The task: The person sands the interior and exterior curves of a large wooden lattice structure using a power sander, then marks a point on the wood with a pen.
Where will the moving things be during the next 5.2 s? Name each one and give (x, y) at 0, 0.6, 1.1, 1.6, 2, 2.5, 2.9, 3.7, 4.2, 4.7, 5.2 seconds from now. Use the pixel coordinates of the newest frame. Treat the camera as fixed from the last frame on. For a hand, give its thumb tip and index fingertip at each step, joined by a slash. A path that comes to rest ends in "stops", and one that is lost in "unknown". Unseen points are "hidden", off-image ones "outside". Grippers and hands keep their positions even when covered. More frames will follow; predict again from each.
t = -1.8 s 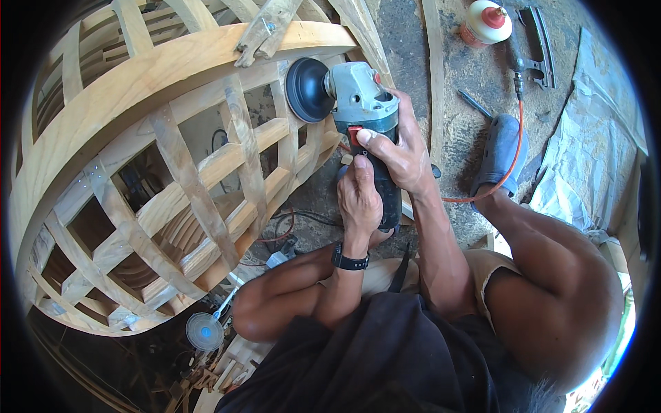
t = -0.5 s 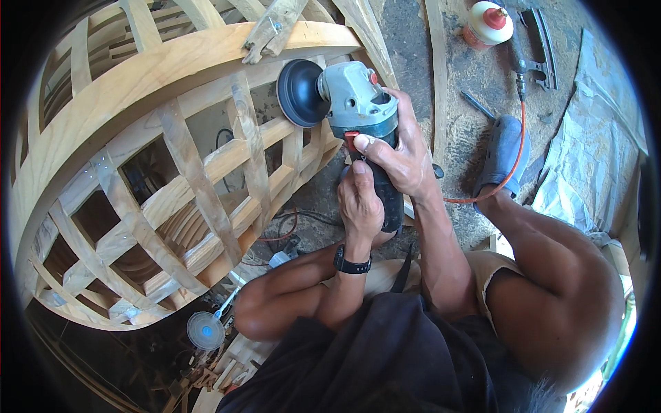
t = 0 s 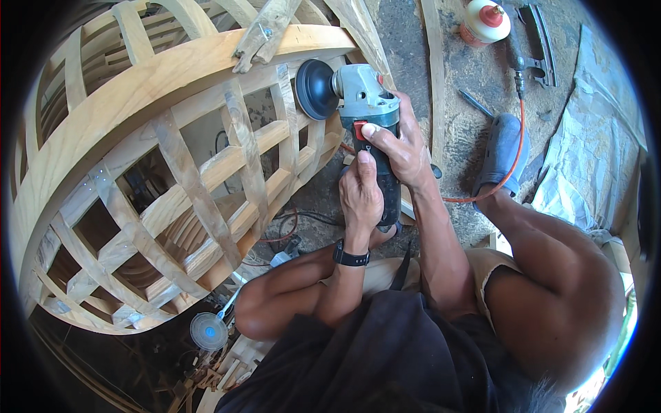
angle grinder with sanding disc: (372, 122) (376, 123) (374, 120) (374, 120) (376, 119) (383, 120) (377, 118) (375, 120) (367, 127) (364, 131) (356, 137)
left hand: (362, 151)/(374, 167) (369, 150)/(376, 155) (371, 148)/(378, 155) (368, 150)/(379, 162) (374, 148)/(380, 153) (382, 149)/(384, 153) (375, 149)/(382, 151) (372, 150)/(382, 159) (360, 161)/(373, 165) (359, 168)/(370, 168) (350, 177)/(363, 165)
right hand: (365, 128)/(379, 95) (374, 126)/(384, 98) (373, 123)/(383, 95) (373, 125)/(379, 97) (375, 123)/(379, 90) (386, 124)/(389, 94) (376, 121)/(381, 90) (373, 125)/(377, 93) (359, 136)/(376, 91) (355, 143)/(374, 92) (343, 153)/(366, 92)

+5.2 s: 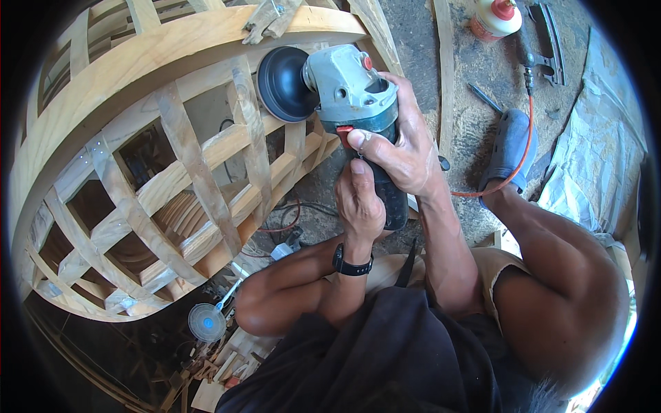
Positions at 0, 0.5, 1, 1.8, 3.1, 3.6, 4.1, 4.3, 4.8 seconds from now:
angle grinder with sanding disc: (365, 122) (362, 122) (358, 123) (383, 113) (354, 125) (391, 113) (360, 127) (374, 121) (420, 119)
left hand: (357, 163)/(370, 153) (356, 165)/(374, 144) (353, 172)/(369, 149) (375, 150)/(388, 145) (349, 170)/(365, 151) (381, 149)/(390, 152) (356, 173)/(365, 156) (365, 163)/(378, 153) (408, 222)/(388, 185)
right hand: (351, 137)/(376, 78) (352, 140)/(374, 78) (348, 143)/(370, 74) (381, 120)/(389, 78) (346, 147)/(368, 75) (385, 121)/(400, 84) (350, 147)/(370, 78) (361, 133)/(384, 77) (444, 112)/(407, 96)

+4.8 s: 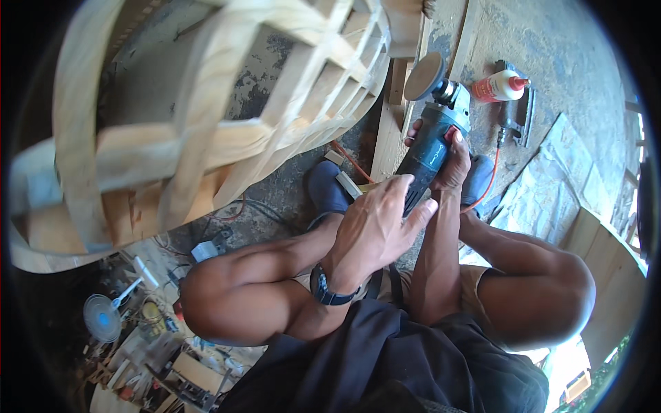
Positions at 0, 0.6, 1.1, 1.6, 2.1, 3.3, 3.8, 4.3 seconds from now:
angle grinder with sanding disc: (435, 134) (430, 129) (402, 117) (409, 115) stops
left hand: (434, 205)/(406, 177) (386, 269)/(372, 213) unknown
right hand: (463, 133)/(425, 115) (452, 123)/(421, 112) (409, 112)/(407, 98) (411, 112)/(411, 97) (411, 109)/(411, 96) (417, 106)/(411, 92) stops

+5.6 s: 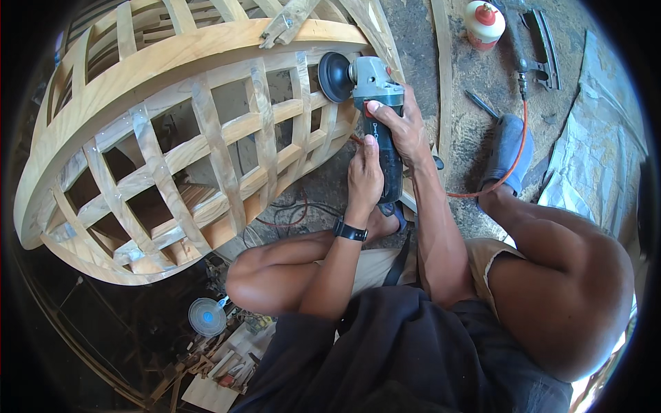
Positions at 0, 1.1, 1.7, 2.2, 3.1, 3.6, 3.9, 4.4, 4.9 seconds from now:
left hand: (368, 136)/(380, 148) (373, 140)/(384, 152) (368, 139)/(380, 152) (368, 139)/(380, 152) (365, 139)/(378, 152) (357, 148)/(373, 151) (354, 153)/(373, 157) (356, 150)/(374, 153) (363, 145)/(378, 153)
right hand: (372, 104)/(386, 86) (382, 108)/(390, 91) (373, 106)/(384, 87) (375, 106)/(384, 84) (372, 107)/(386, 85) (359, 115)/(382, 84) (359, 122)/(383, 87) (360, 118)/(378, 85) (371, 112)/(383, 87)

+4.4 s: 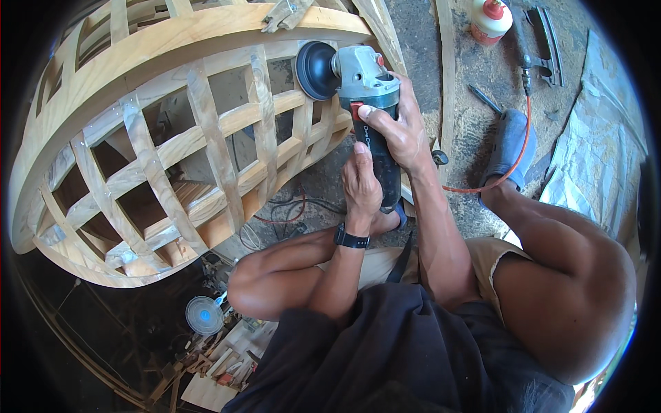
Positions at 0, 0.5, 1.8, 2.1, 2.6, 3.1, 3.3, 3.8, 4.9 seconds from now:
angle grinder with sanding disc: (372, 104) (377, 103) (426, 141) (447, 152) (466, 212) (480, 222) (471, 220) (475, 215) (504, 167)
left hand: (358, 143)/(376, 147) (365, 138)/(379, 147) (373, 209)/(358, 181) (273, 329)/(249, 306) (192, 324)/(178, 297) (176, 238)/(183, 184) (172, 226)/(178, 174) (170, 220)/(176, 176) (104, 135)/(66, 121)
right hand: (364, 109)/(381, 75) (374, 103)/(386, 79) (436, 118)/(419, 99) (475, 145)/(437, 111) (528, 234)/(469, 157) (513, 244)/(482, 164) (510, 248)/(475, 168) (530, 236)/(476, 163) (557, 167)/(508, 125)

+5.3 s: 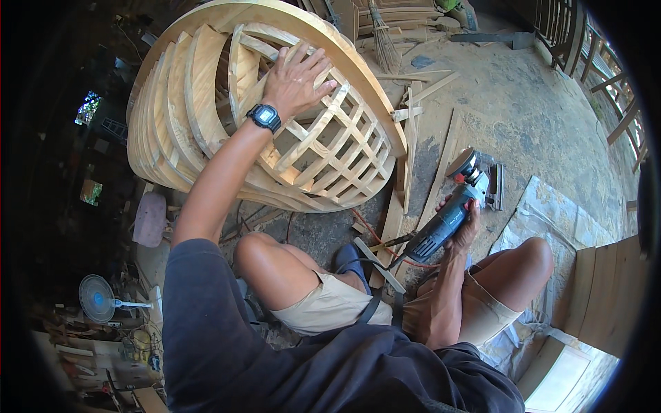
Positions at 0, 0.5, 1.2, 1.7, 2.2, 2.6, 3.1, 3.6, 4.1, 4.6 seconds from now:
angle grinder with sanding disc: (453, 211) (458, 207) (372, 89) (366, 84) (370, 85) (366, 87) (360, 77) (361, 76) (365, 82) (370, 87)
left hand: (333, 83)/(326, 55) (271, 46)/(255, 26) (363, 119)/(382, 105) (348, 111)/(372, 100) (352, 111)/(375, 100) (349, 113)/(372, 102) (343, 106)/(367, 94) (338, 104)/(364, 92) (342, 109)/(367, 97) (350, 116)/(372, 104)
right hand: (479, 202)/(457, 191) (479, 201)/(465, 185) (362, 122)/(395, 84) (359, 119)/(391, 85) (362, 118)/(396, 86) (358, 121)/(386, 86) (352, 113)/(383, 78) (352, 111)/(394, 78) (353, 117)/(391, 85) (356, 121)/(399, 92)

